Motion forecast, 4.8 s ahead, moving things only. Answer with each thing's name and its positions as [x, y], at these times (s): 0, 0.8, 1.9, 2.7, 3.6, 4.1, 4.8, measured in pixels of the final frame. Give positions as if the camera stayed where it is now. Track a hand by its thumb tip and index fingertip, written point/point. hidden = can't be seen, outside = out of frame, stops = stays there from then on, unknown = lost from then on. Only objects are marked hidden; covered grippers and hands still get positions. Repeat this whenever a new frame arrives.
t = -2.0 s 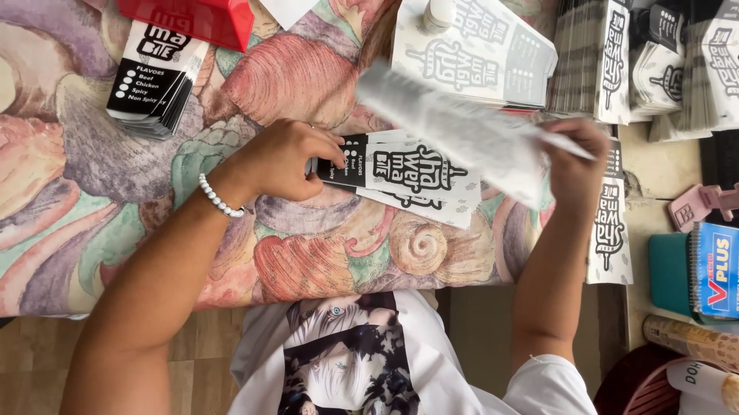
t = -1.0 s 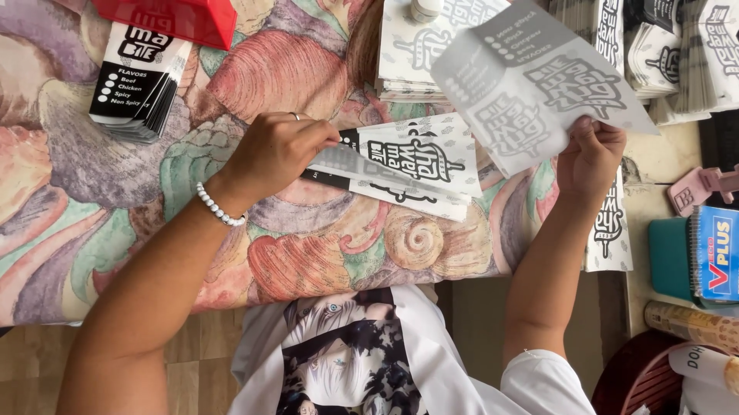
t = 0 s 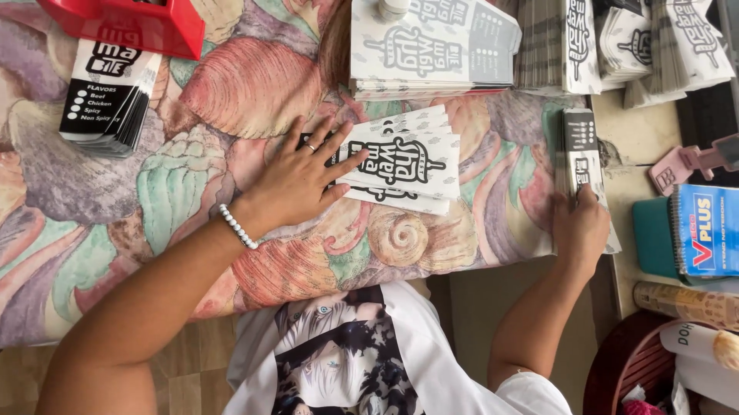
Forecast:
nested shawarma paper wrappers: [583, 171] [365, 156] [530, 79] [399, 143] [482, 60] [382, 151] hidden
left hand: [353, 189]/[369, 149] [331, 164]/[338, 141] [290, 133]/[293, 130] [311, 124]/[309, 120] [302, 132]/[302, 124] [234, 107]/[261, 133] [336, 181]/[349, 142]
right hand: [562, 196]/[575, 210] [403, 172]/[410, 148] [595, 87]/[597, 124] [462, 113]/[478, 93] [563, 75]/[566, 57] [490, 134]/[459, 132] [559, 180]/[569, 203]

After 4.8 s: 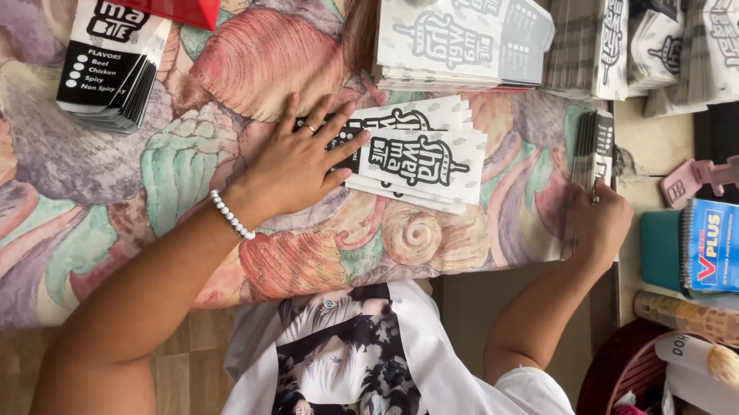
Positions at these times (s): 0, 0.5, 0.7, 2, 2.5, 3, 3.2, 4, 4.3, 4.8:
nested shawarma paper wrappers: [598, 167] [602, 155] [603, 154] [422, 125] [571, 81] [460, 128] [562, 74] hidden hidden hidden
nested shawarma paper wrappers: hidden hidden hidden hidden hidden hidden hidden [598, 164] [598, 159] [422, 148]
left hand: [357, 173]/[372, 132] [354, 156]/[358, 104] [349, 146]/[346, 104] [325, 107]/[313, 95] [315, 127]/[321, 129] [331, 126]/[332, 118] [324, 127]/[326, 127] [363, 171]/[376, 127] [353, 157]/[367, 127] [364, 180]/[362, 91]
right hand: [576, 185]/[584, 209] [591, 177]/[599, 198] [600, 171]/[602, 184] [486, 97]/[505, 86] [641, 94]/[647, 86] [551, 106]/[554, 108] [607, 94]/[622, 69] [561, 181]/[601, 181] [588, 191]/[589, 216] [460, 171]/[477, 154]

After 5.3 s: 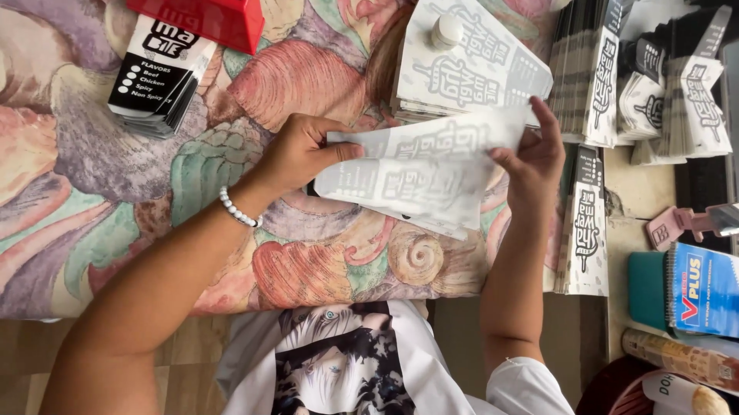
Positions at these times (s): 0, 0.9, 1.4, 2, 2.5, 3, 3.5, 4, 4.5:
nested shawarma paper wrappers: [421, 164] [526, 151] [445, 163] [548, 117] [420, 159] hidden hidden hidden hidden
nested shawarma paper wrappers: hidden hidden hidden hidden hidden [587, 197] [557, 165] [403, 146] [432, 151]
left hand: [362, 149]/[366, 141] [340, 156]/[347, 150] [364, 153]/[368, 141] [340, 132]/[356, 138] [337, 126]/[369, 117] [372, 193]/[391, 162] [380, 159]/[385, 117] [369, 148]/[373, 98] [356, 141]/[352, 122]
right hand: [492, 151]/[536, 102] [619, 150]/[617, 135] [521, 144]/[537, 169] [651, 143]/[653, 134] [485, 222]/[487, 162] [566, 225]/[567, 235] [543, 179]/[558, 176] [432, 170]/[451, 166] [486, 144]/[536, 83]

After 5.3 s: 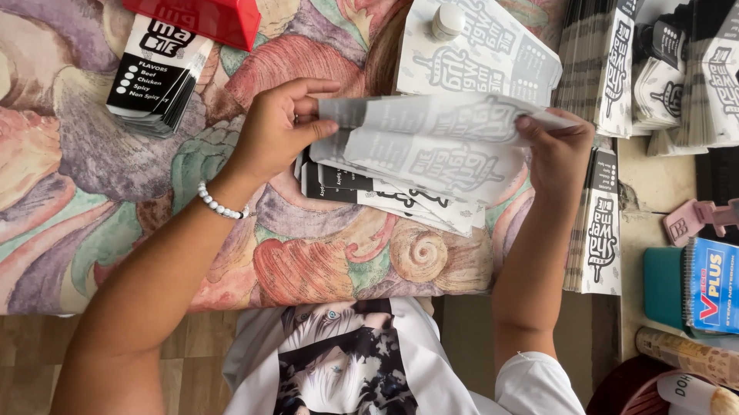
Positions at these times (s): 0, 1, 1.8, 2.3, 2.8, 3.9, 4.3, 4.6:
pile of folded shawarma wrappers: [390, 196] [390, 196] [390, 196] [390, 196] [390, 196] [399, 176] [418, 196] [434, 145]
nested shawarma paper wrappers: [433, 141] [432, 146] [408, 151] [555, 161] [402, 163] hidden hidden hidden
left hand: [338, 130]/[340, 88] [354, 140]/[344, 107] [353, 124]/[345, 107] [331, 142]/[347, 156] [358, 167]/[365, 137] [372, 237]/[400, 126] [366, 212]/[399, 149] [417, 193]/[320, 58]
right hand: [519, 122]/[530, 117] [486, 111]/[523, 92] [428, 156]/[436, 161] [618, 123]/[604, 126] [434, 153]/[413, 146] [398, 215]/[407, 127] [400, 184]/[392, 156] [445, 136]/[459, 128]

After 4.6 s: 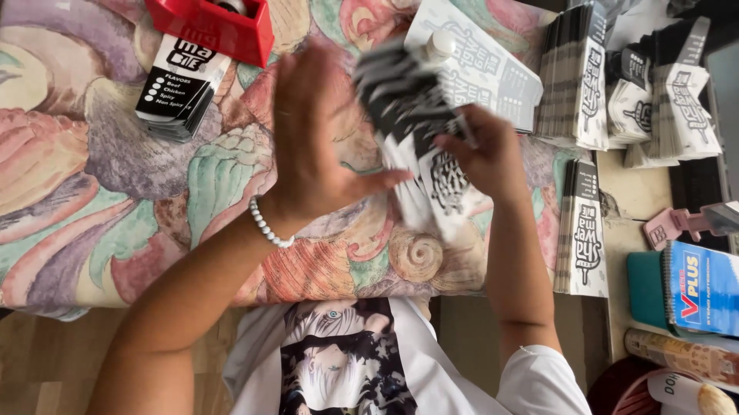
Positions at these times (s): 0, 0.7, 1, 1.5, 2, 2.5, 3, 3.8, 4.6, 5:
pile of folded shawarma wrappers: [425, 144] [453, 153] [451, 161] [435, 157] [420, 143] [421, 139] [428, 163] [377, 200] [365, 189] [366, 192]
left hand: [410, 180]/[328, 61] [448, 192]/[400, 108] [465, 214]/[412, 106] [436, 195]/[389, 103] [417, 182]/[389, 133] [408, 171]/[391, 142] [382, 179]/[378, 171] [372, 193]/[362, 173] [350, 176]/[337, 161] [353, 179]/[339, 164]
right hand: [435, 139]/[447, 131] [492, 169]/[465, 132] [505, 175]/[460, 127] [504, 185]/[446, 118] [428, 198]/[431, 125] [412, 187]/[419, 130] [409, 174]/[412, 135] [386, 173]/[381, 158] [387, 155]/[398, 149] [378, 178]/[394, 140]

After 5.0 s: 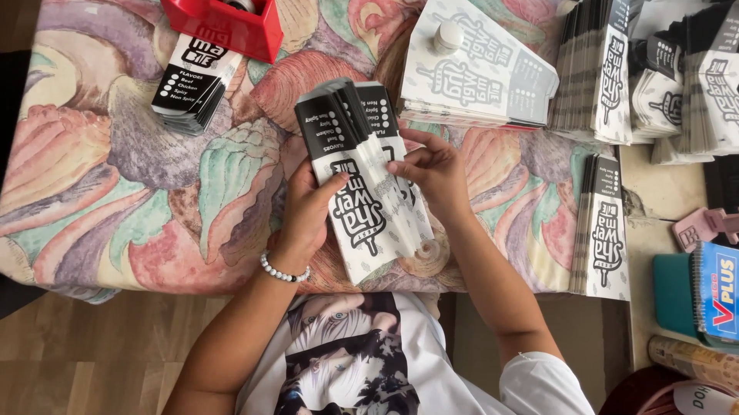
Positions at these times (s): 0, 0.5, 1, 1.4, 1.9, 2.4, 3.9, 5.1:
right hand: [382, 170]/[399, 133] [388, 166]/[400, 124] [411, 151]/[429, 112] [388, 165]/[399, 134] [379, 171]/[400, 129] [382, 169]/[401, 125] [392, 165]/[417, 129] [381, 177]/[403, 131]

